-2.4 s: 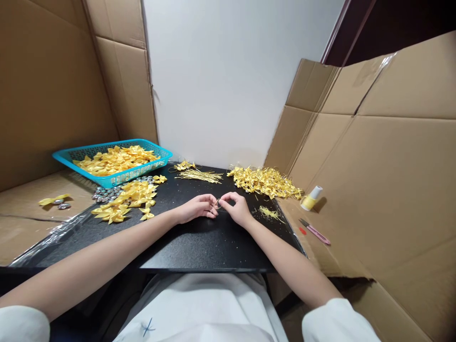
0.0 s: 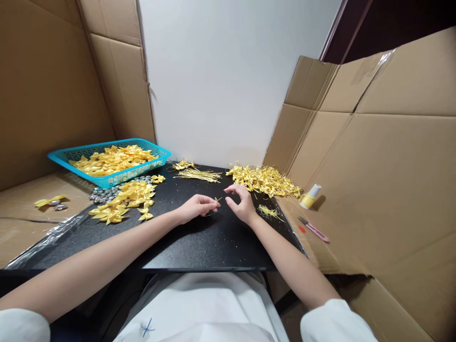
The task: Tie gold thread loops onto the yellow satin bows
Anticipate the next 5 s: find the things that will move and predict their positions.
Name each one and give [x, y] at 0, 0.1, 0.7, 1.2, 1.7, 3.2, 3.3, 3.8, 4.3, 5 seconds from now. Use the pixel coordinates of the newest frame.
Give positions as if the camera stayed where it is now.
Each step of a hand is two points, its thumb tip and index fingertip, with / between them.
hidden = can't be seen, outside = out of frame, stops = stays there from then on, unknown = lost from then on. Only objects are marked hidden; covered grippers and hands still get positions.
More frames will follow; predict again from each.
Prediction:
gold thread with needle: [217, 201] [217, 202] [218, 206] [218, 204] [217, 207] [213, 211] stops
right hand: [227, 198]/[224, 194] [227, 199]/[221, 194] [220, 205]/[220, 206] [223, 201]/[223, 201] [220, 205]/[220, 206] [215, 206]/[214, 207] [215, 206]/[215, 208] [219, 204]/[220, 206] [221, 203]/[222, 206] [214, 211]/[214, 206]

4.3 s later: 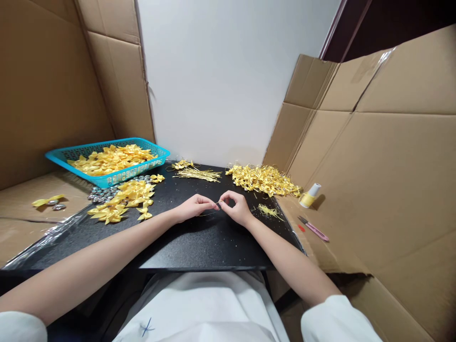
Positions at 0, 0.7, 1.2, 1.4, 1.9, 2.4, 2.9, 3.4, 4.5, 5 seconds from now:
right hand: [220, 202]/[221, 205] [214, 211]/[213, 205] [220, 203]/[217, 205] [222, 202]/[218, 202] [224, 201]/[221, 201] [226, 200]/[223, 200] [219, 203]/[219, 204] stops

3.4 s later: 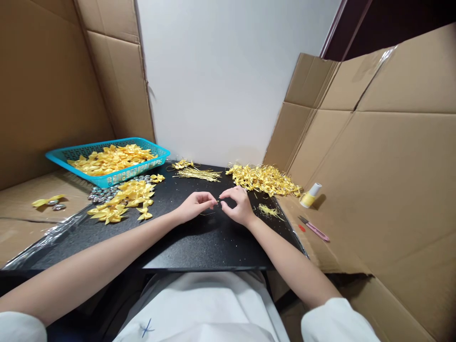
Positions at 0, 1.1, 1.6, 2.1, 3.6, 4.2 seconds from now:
gold thread with needle: [213, 211] [217, 204] [216, 207] [215, 207] [215, 205] [242, 205]
left hand: [217, 203]/[215, 207] [218, 205]/[211, 209] [218, 206]/[211, 210] [217, 206]/[210, 210] [218, 202]/[213, 206] [234, 202]/[232, 207]
right hand: [222, 202]/[220, 201] [222, 202]/[222, 204] [221, 203]/[221, 206] [220, 204]/[218, 204] [221, 197]/[222, 202] [213, 194]/[203, 205]

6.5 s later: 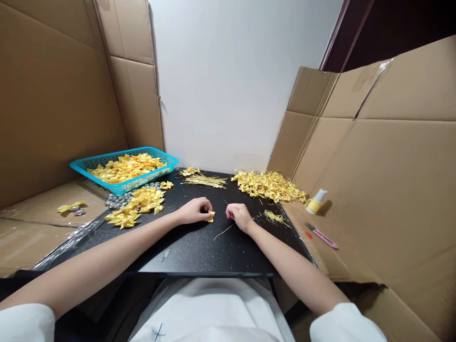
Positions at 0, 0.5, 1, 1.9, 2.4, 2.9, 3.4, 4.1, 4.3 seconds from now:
yellow satin bow: [211, 217] [212, 217] [210, 212] [220, 207] [221, 204] [219, 203] [221, 206] [217, 199] [216, 198]
left hand: [215, 215]/[210, 213] [216, 217]/[214, 216] [204, 213]/[208, 216] [220, 203]/[218, 206] [220, 206]/[215, 200] [220, 207]/[219, 201] [221, 211]/[222, 201] [218, 205]/[217, 203] [217, 203]/[216, 202]
right hand: [228, 209]/[229, 219] [228, 207]/[229, 218] [230, 207]/[233, 218] [228, 203]/[228, 215] [226, 203]/[222, 213] [227, 203]/[223, 214] [230, 204]/[234, 215] [226, 203]/[222, 212] [224, 207]/[224, 218]

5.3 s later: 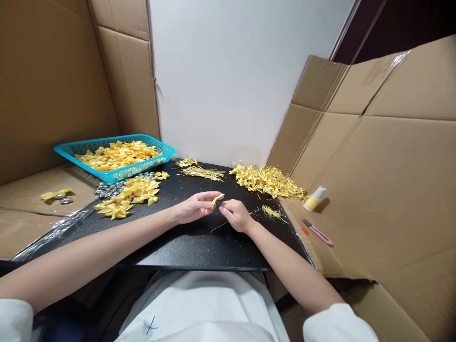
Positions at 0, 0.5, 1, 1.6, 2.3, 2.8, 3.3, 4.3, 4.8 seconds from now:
gold thread with needle: [220, 225] [220, 226] [220, 226] [221, 225] [222, 224] [222, 225] [237, 193] [225, 214] [226, 216]
left hand: [214, 206]/[218, 194] [214, 208]/[219, 197] [215, 209]/[220, 199] [217, 209]/[221, 201] [218, 210]/[222, 203] [218, 212]/[224, 204] [215, 211]/[219, 203] [167, 187]/[161, 185] [159, 192]/[158, 189]
right hand: [220, 208]/[229, 217] [218, 209]/[221, 218] [217, 209]/[217, 216] [217, 206]/[216, 210] [218, 205]/[217, 202] [217, 205]/[218, 206] [280, 167]/[280, 171] [237, 187]/[234, 187] [236, 188]/[233, 188]

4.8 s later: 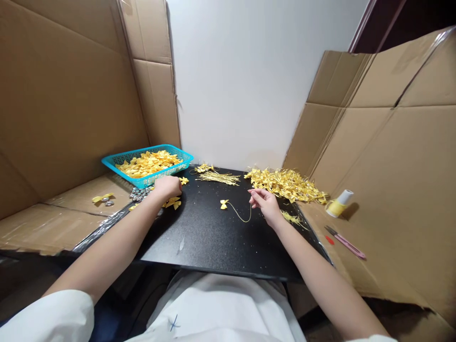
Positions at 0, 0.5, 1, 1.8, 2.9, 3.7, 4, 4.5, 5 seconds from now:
small silver bead: hidden [211, 180] [234, 200] [235, 203] [235, 205] [235, 205] [235, 204] [234, 205] [232, 207]
left hand: [180, 195]/[180, 192] [212, 182]/[212, 183] [232, 199]/[234, 197] [234, 203]/[235, 202] [232, 200]/[231, 195] [231, 200]/[230, 194] [232, 200]/[230, 195] [233, 202]/[233, 198] [233, 197]/[230, 198]
right hand: [251, 192]/[249, 192] [243, 198]/[241, 197] [236, 205]/[241, 203] [235, 205]/[240, 202] [236, 205]/[240, 202] [235, 205]/[239, 203] [235, 205]/[239, 203] [234, 205]/[238, 203] [231, 207]/[232, 207]

